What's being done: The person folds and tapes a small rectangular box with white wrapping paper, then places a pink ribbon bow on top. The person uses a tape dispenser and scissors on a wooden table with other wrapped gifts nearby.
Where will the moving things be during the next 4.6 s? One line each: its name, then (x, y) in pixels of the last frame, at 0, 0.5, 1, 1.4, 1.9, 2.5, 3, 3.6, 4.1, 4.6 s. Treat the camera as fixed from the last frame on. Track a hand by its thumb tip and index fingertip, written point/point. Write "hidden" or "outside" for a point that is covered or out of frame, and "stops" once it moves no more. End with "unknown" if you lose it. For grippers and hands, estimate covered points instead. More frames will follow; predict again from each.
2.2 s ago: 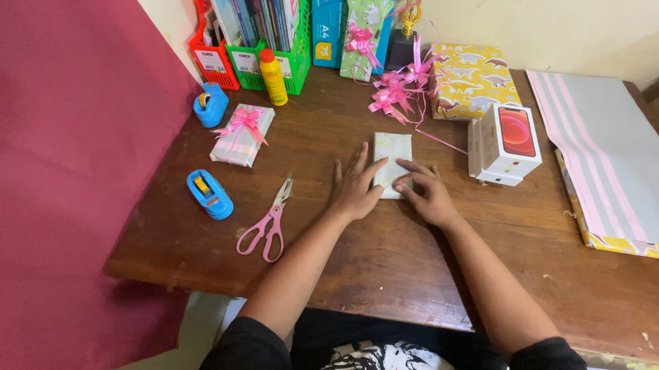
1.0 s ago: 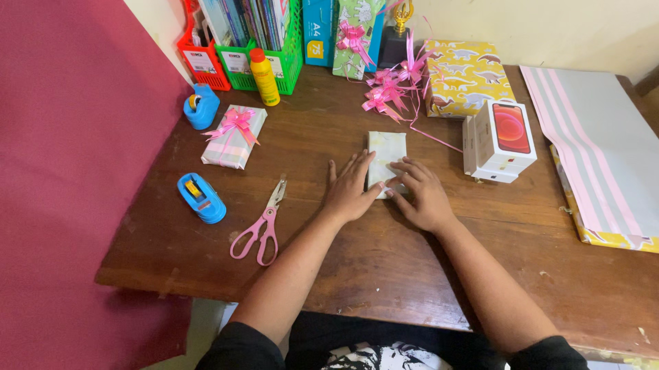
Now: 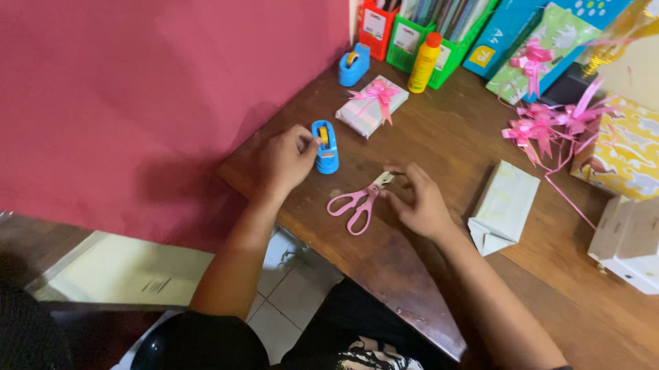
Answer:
piece of clear tape: hidden hidden hidden (331, 154) (325, 171) (326, 172) (326, 173) (327, 176) (320, 169) (439, 187)
left hand: (323, 139)/(315, 141) (323, 145)/(323, 149) (329, 145)/(325, 154) (333, 154)/(332, 160) (330, 179)/(327, 186) (330, 179)/(325, 183) (333, 178)/(327, 181) (335, 189)/(327, 192) (324, 174)/(321, 179) (436, 183)/(423, 183)
right hand: (387, 195)/(389, 168) (326, 169)/(329, 138) (324, 163)/(333, 136) (328, 162)/(323, 139) (322, 165)/(322, 144) (323, 166)/(325, 144) (323, 169)/(321, 140) (326, 173)/(322, 138) (341, 152)/(342, 146) (447, 190)/(445, 201)

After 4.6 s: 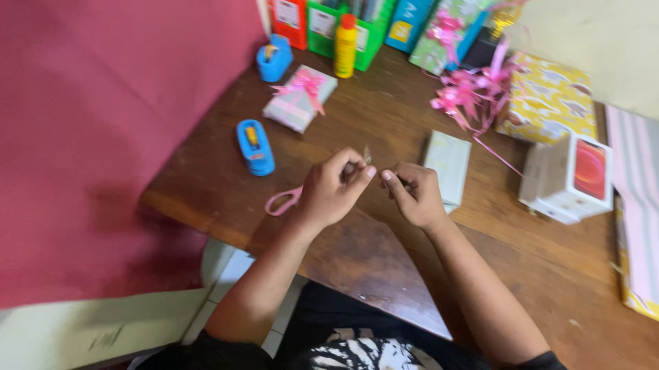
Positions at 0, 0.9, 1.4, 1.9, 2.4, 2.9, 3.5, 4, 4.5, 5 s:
piece of clear tape: (377, 172) (464, 193) (468, 192) (468, 195) (463, 186) (508, 173) (469, 185) (470, 184) (458, 195) (450, 199)
left hand: (371, 170)/(359, 172) (460, 197)/(450, 193) (462, 201)/(452, 197) (468, 201)/(458, 196) (462, 191)/(451, 190) (457, 182)/(448, 183) (463, 190)/(456, 188) (460, 193)/(454, 193) (452, 194)/(447, 195) (454, 196)/(444, 198)
right hand: (386, 173)/(386, 184) (473, 188)/(469, 188) (481, 183)/(475, 178) (473, 192)/(469, 193) (473, 180)/(469, 181) (502, 175)/(503, 177) (476, 182)/(481, 177) (482, 180)/(482, 179) (472, 193)/(476, 173) (449, 205)/(443, 200)

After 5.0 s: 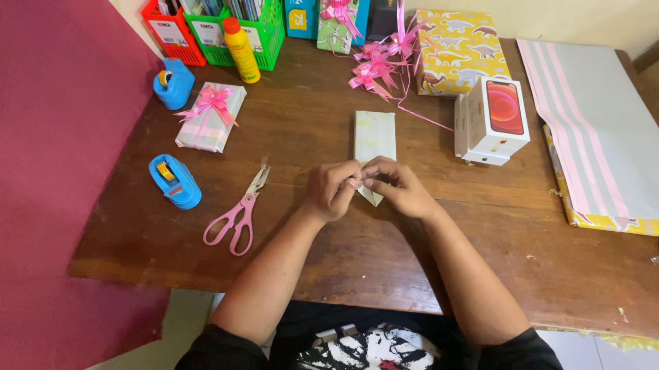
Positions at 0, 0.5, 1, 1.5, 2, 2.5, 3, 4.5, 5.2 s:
piece of clear tape: (361, 180) (358, 179) (367, 163) (367, 160) (351, 157) (361, 166) (375, 174) (395, 190) (391, 174)
left hand: (357, 178)/(353, 181) (343, 163)/(346, 152) (366, 161)/(364, 159) (366, 161)/(364, 154) (350, 155)/(350, 157) (358, 189)/(364, 161) (375, 206)/(377, 174) (380, 206)/(394, 195) (382, 188)/(389, 183)
right hand: (367, 184)/(360, 181) (370, 179)/(367, 180) (372, 168)/(367, 166) (373, 165)/(369, 162) (380, 181)/(380, 152) (381, 186)/(374, 163) (385, 186)/(376, 163) (392, 190)/(376, 165) (394, 193)/(389, 176)

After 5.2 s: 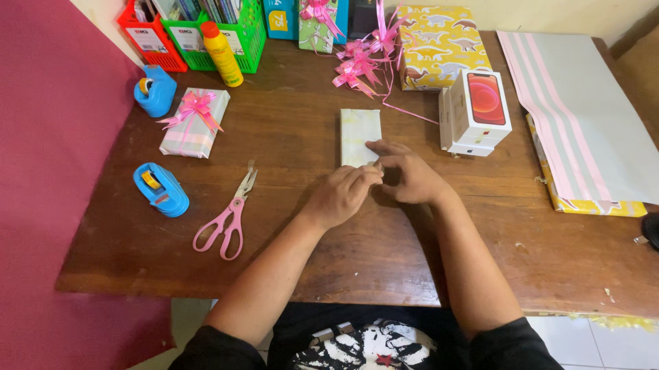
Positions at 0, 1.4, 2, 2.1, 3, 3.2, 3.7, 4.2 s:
piece of clear tape: (378, 170) (363, 171) (363, 171) (362, 170) (356, 166) (355, 167) (352, 166) (352, 171)
left hand: (370, 184)/(376, 179) (360, 177)/(351, 157) (360, 175)/(342, 140) (359, 174)/(340, 139) (353, 170)/(340, 140) (352, 169)/(339, 140) (352, 165)/(338, 140) (349, 169)/(344, 164)
right hand: (383, 189)/(376, 172) (373, 172)/(371, 163) (366, 168)/(372, 163) (369, 168)/(371, 156) (362, 167)/(367, 160) (361, 168)/(373, 152) (365, 172)/(361, 168) (363, 172)/(361, 168)

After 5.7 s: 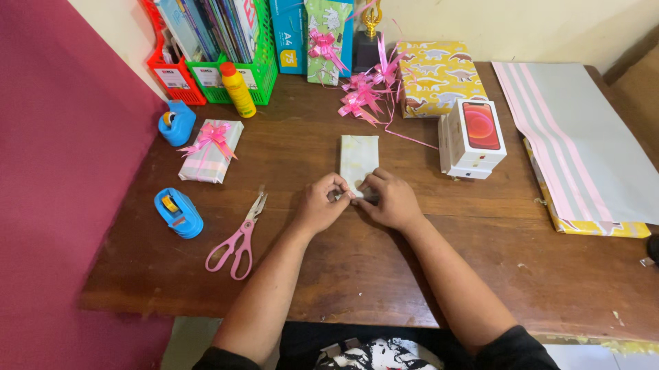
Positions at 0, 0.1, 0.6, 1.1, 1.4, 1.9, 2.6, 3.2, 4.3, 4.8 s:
left hand: (350, 192)/(345, 191) (350, 193)/(345, 192) (349, 185)/(344, 182) (348, 180)/(342, 178) (347, 181)/(343, 179) (348, 181)/(336, 165) (349, 182)/(335, 171) (349, 191)/(338, 172) (347, 197)/(338, 190) (347, 203)/(338, 187)
right hand: (356, 202)/(365, 189) (355, 200)/(365, 190) (355, 203)/(365, 190) (355, 203)/(364, 190) (354, 203)/(364, 191) (354, 203)/(365, 190) (353, 206)/(363, 189) (357, 205)/(363, 188) (369, 191)/(371, 180) (370, 181)/(370, 176)

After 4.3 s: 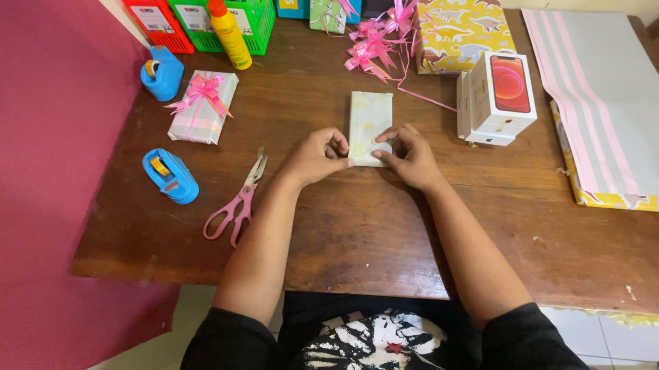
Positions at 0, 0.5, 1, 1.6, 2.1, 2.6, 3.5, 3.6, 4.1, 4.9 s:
small box in white wrapping paper: (371, 128) (369, 127) (357, 120) stops
piece of clear tape: hidden hidden hidden hidden (166, 172) (167, 183) (165, 190) (167, 192) (171, 188) (366, 151)
left hand: (353, 160)/(343, 152) (352, 166)/(343, 148) (209, 162)/(199, 156) (154, 176)/(165, 182) (164, 171)/(169, 172) (169, 186)/(175, 191) (175, 194)/(174, 199) (176, 194)/(171, 199) (174, 194)/(170, 200) (366, 154)/(360, 156)
right hand: (376, 154)/(379, 142) (379, 143)/(378, 137) (285, 180)/(275, 165) (177, 193)/(158, 165) (174, 185)/(152, 167) (169, 182)/(150, 175) (165, 188)/(146, 175) (170, 190)/(148, 174) (186, 165)/(180, 160) (368, 146)/(367, 141)

